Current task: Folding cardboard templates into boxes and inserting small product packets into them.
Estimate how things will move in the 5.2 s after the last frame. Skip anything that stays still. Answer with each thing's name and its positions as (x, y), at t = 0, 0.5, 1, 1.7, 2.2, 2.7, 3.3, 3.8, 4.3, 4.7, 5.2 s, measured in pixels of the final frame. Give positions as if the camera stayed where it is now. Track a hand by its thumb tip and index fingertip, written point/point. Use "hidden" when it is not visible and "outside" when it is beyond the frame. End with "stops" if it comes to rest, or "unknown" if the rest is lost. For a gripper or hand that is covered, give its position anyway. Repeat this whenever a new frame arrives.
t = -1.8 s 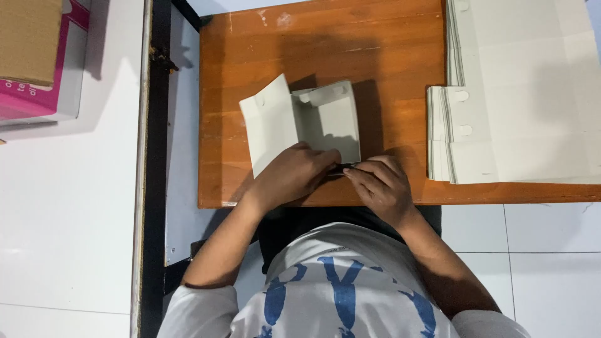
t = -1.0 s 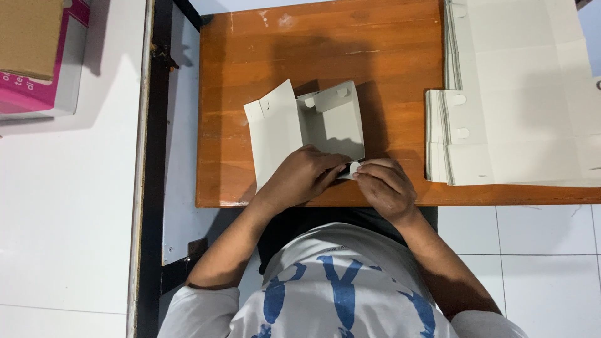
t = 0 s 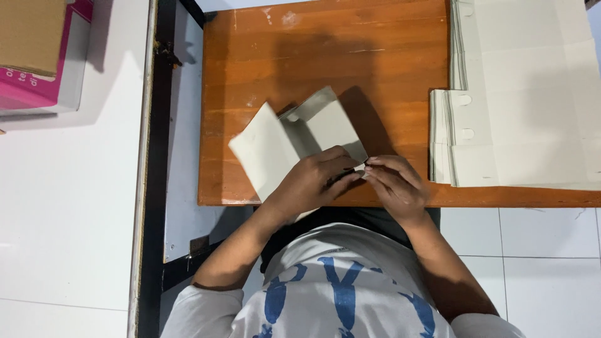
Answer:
green and white printed cardboard box: (300, 141) (302, 145) (303, 143) (313, 146) (298, 128) (276, 144) (300, 141) (290, 142) (284, 142) (290, 144) (292, 154)
left hand: (358, 175)/(361, 170) (362, 184)/(362, 178) (329, 191)/(323, 177) (318, 191)/(333, 185) (244, 141)/(253, 117) (326, 175)/(328, 159) (343, 189)/(351, 186) (347, 186)/(350, 177) (319, 174)/(332, 171) (332, 187)/(340, 184) (340, 192)/(347, 189)
right hand: (370, 164)/(368, 160) (361, 173)/(368, 167) (363, 172)/(371, 172) (323, 114)/(340, 120) (346, 178)/(331, 153) (355, 189)/(349, 164) (363, 164)/(356, 159) (341, 192)/(342, 159) (349, 173)/(343, 185) (347, 178)/(347, 188) (351, 182)/(351, 189)

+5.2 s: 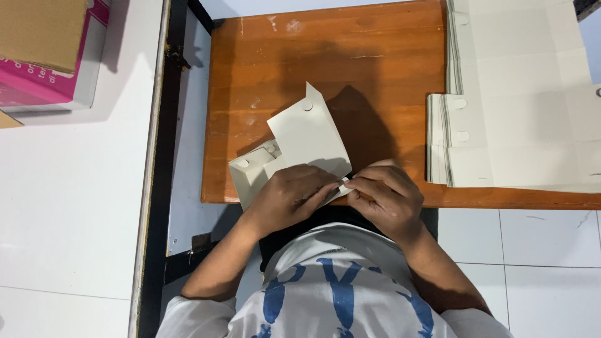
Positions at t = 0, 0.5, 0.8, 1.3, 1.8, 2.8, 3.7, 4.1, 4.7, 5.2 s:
green and white printed cardboard box: (293, 150) (295, 153) (295, 154) (297, 159) (278, 153) (330, 162) (358, 148) (361, 140) (359, 142) (365, 141)
left hand: (339, 187)/(345, 184) (339, 192)/(347, 193) (336, 189)/(342, 188) (346, 211)/(344, 203) (303, 135)/(301, 129) (265, 133)/(282, 110) (333, 205)/(329, 195) (331, 196)/(334, 196) (337, 212)/(337, 203) (311, 191)/(316, 191)
right hand: (349, 179)/(350, 185) (351, 189)/(356, 191) (351, 193)/(353, 196) (345, 195)/(348, 169) (319, 215)/(325, 162) (411, 132)/(376, 133) (350, 212)/(348, 211) (339, 199)/(339, 205) (340, 201)/(338, 203) (330, 204)/(330, 191)

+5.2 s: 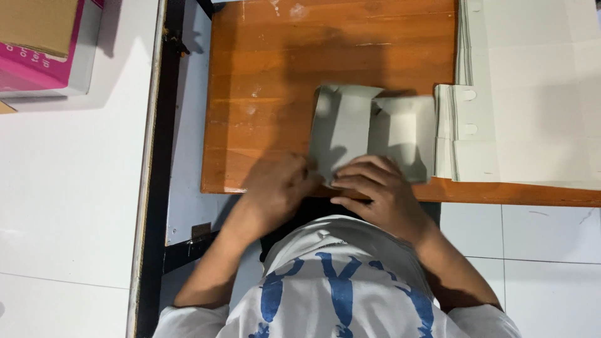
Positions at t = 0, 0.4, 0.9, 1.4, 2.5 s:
green and white printed cardboard box: (370, 133) (354, 141) (352, 139) (358, 152) (366, 145)
left hand: (313, 183)/(318, 184) (295, 126)/(304, 102) (301, 146)/(302, 133) (303, 158)/(315, 141) (328, 155)/(325, 126)
right hand: (332, 197)/(333, 184) (391, 122)/(406, 143) (402, 134)/(393, 126) (409, 150)/(395, 128) (403, 162)/(407, 138)

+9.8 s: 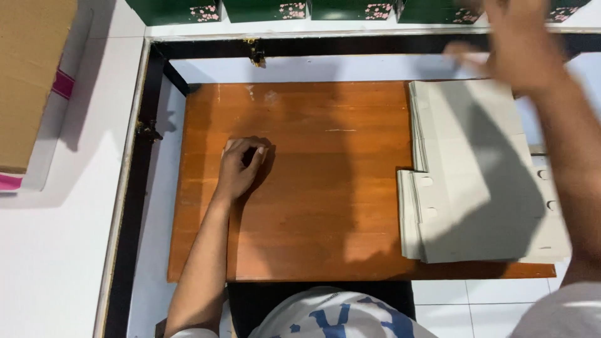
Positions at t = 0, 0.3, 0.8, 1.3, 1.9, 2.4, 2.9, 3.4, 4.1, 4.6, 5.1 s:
flat cardboard box template: (477, 177) (477, 177) (483, 178) (484, 173) (540, 161) (264, 209) (291, 216) (294, 213) (293, 209) (295, 209) (297, 217)
left hand: (262, 148)/(266, 149) (266, 149)/(267, 149) (268, 150)/(269, 150) (402, 262)/(415, 251) (411, 235)/(418, 225) (231, 218)/(191, 209) (267, 271)/(247, 249) (315, 284)/(318, 257) (306, 237)/(300, 208) (303, 235)/(304, 210) (315, 254)/(308, 217)

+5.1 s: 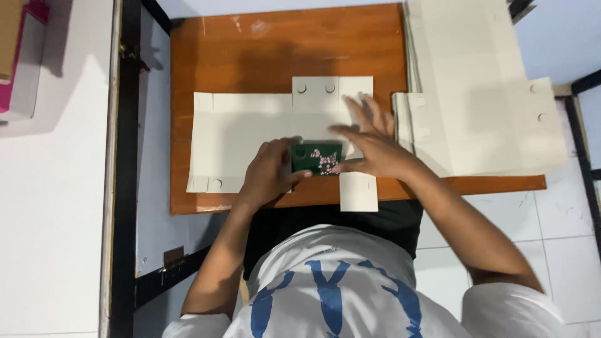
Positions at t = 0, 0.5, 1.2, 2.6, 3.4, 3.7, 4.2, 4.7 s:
flat cardboard box template: (286, 141) (285, 138) (284, 132) (288, 134) (287, 132) (288, 125) stops
left hand: (307, 176)/(298, 140) (316, 193)/(309, 160) (313, 150)/(293, 113) (307, 93)/(309, 82) (336, 139)/(340, 113) (339, 141)/(341, 108) (344, 89)/(338, 72) (348, 127)/(346, 100)
right hand: (333, 172)/(334, 132) (321, 158)/(310, 144) (316, 133)/(319, 123) (353, 92)/(352, 55) (341, 127)/(362, 105) (352, 142)/(377, 99) (368, 183)/(365, 167) (345, 157)/(356, 106)

